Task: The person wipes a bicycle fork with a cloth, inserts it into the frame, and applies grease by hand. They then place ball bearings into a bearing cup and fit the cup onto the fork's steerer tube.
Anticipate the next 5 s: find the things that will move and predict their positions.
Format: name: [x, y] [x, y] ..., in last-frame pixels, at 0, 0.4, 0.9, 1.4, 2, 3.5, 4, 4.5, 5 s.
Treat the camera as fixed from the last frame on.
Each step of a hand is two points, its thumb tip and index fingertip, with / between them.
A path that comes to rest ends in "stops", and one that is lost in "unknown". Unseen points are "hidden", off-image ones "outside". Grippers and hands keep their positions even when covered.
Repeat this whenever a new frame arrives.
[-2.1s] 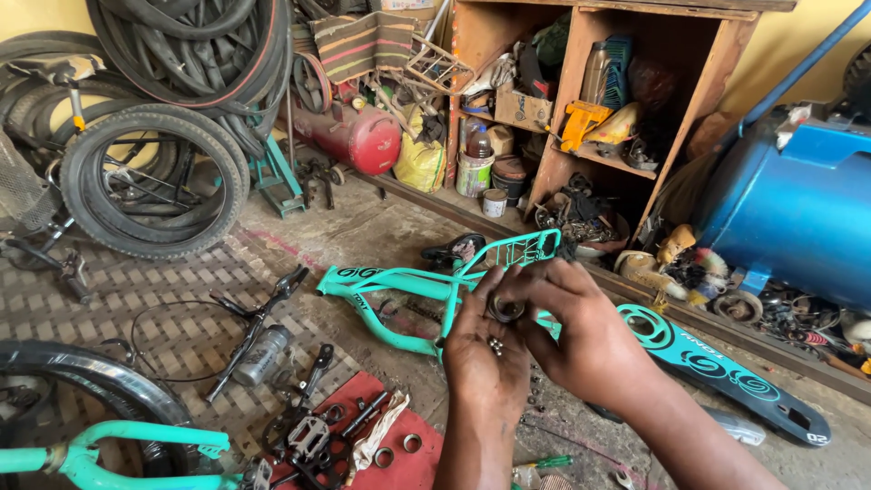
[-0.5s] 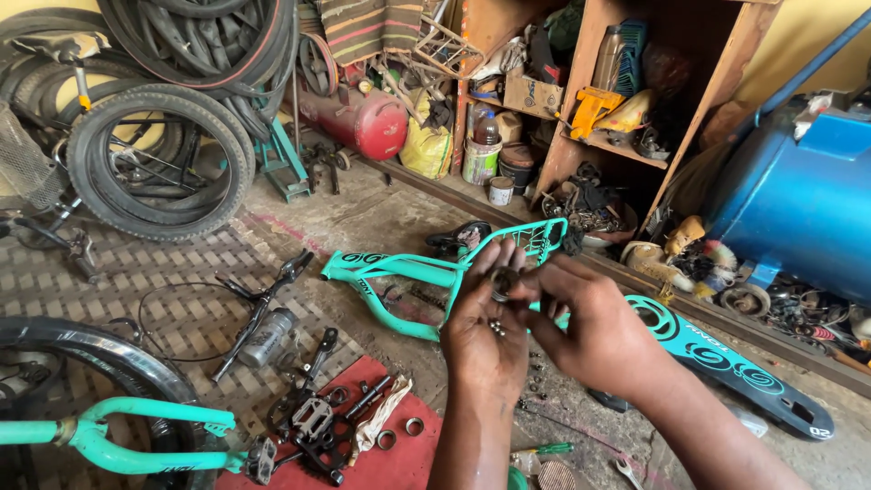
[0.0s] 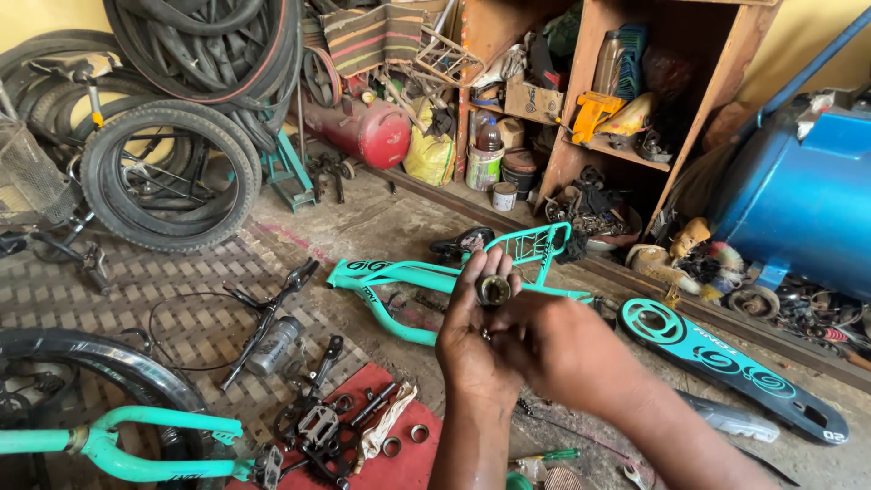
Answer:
small steel ball bearings: [486, 333] [495, 337] [496, 333] [500, 336] [504, 339] hidden hidden hidden hidden
left hand: [463, 283]/[478, 254] [482, 289]/[491, 257] [475, 288]/[488, 254] [446, 285]/[487, 254] [485, 291]/[494, 256] [421, 284]/[489, 250] [420, 289]/[490, 259] [426, 290]/[498, 258] [428, 290]/[499, 259]
right hand: [506, 344]/[496, 325] [514, 314]/[501, 296] [523, 322]/[509, 300] [503, 346]/[502, 328] [517, 311]/[511, 295] [506, 352]/[491, 324] [504, 341]/[498, 327] [528, 308]/[513, 298] [526, 325]/[514, 298]

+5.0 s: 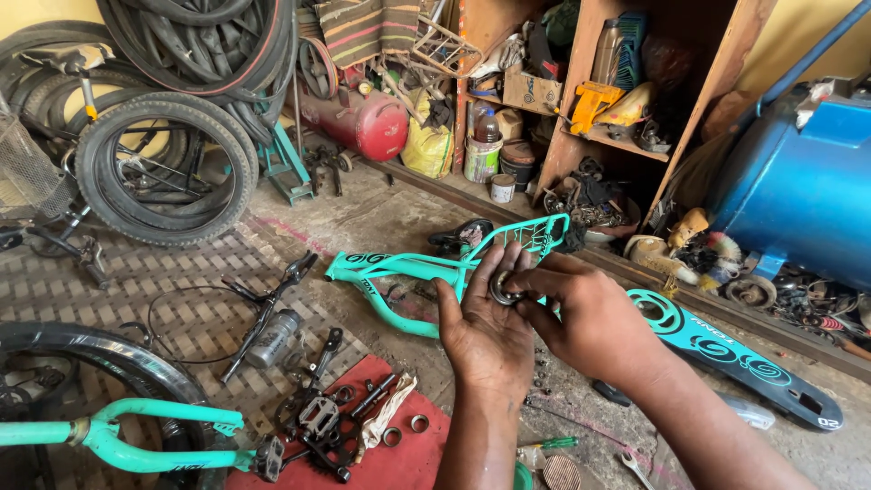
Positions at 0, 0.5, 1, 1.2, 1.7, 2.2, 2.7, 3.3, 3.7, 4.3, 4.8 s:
metal bearing cup: [505, 287] [509, 291] [503, 283] [533, 280] [585, 263] [604, 262] [581, 262] [488, 295] [478, 309] [485, 310] [485, 322]
left hand: [428, 281]/[499, 249] [441, 283]/[509, 254] [468, 269]/[496, 241] [508, 280]/[515, 246] [563, 273]/[574, 263] [583, 274]/[593, 262] [567, 272]/[573, 258] [481, 291]/[490, 291] [471, 301]/[480, 302] [478, 303]/[488, 307] [477, 311]/[487, 313]
right hand: [527, 315]/[514, 289] [520, 298]/[518, 285] [525, 302]/[519, 273] [532, 310]/[534, 258] [589, 292]/[607, 269] [622, 290]/[623, 272] [621, 287]/[643, 257] [524, 433]/[528, 428] [516, 470]/[509, 460] [534, 464]/[526, 453] [542, 467]/[540, 450]

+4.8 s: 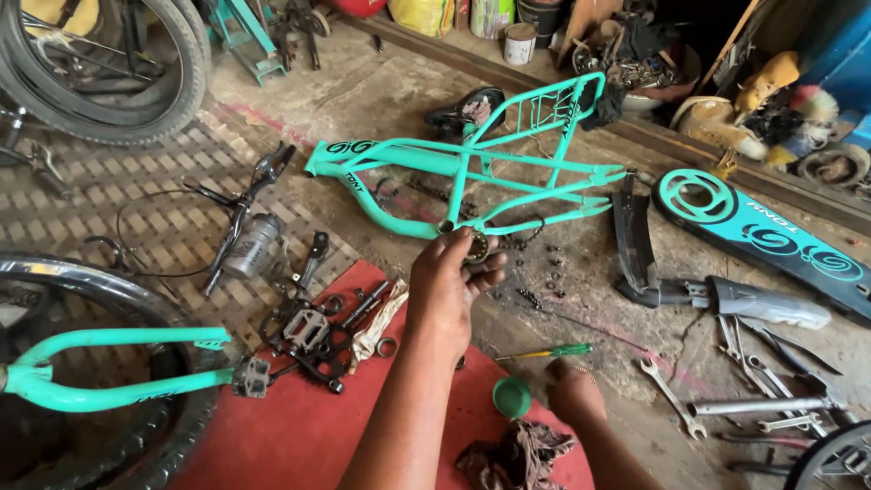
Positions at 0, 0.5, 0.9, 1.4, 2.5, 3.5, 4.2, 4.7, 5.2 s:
metal bearing cup: [475, 246] [463, 253] [486, 287] [513, 300] [543, 312] [559, 282] [546, 293] [545, 297] [549, 291]
small clear plastic packet: hidden [550, 252] [554, 285] [515, 403] hidden hidden hidden hidden hidden
left hand: [464, 233]/[478, 233] [489, 245]/[479, 240] [493, 263]/[492, 261] [508, 275]/[518, 279] [523, 300]/[541, 298] [539, 279]/[546, 279] [529, 287]/[534, 290] [529, 292]/[533, 296] [531, 287]/[544, 286]
right hand: [552, 381]/[550, 364] [568, 252]/[552, 231] [593, 245]/[556, 261] [537, 381]/[533, 389] [561, 383]/[567, 382] [567, 302]/[564, 283] [574, 402]/[569, 399] [553, 405]/[556, 401] [555, 409]/[552, 401]

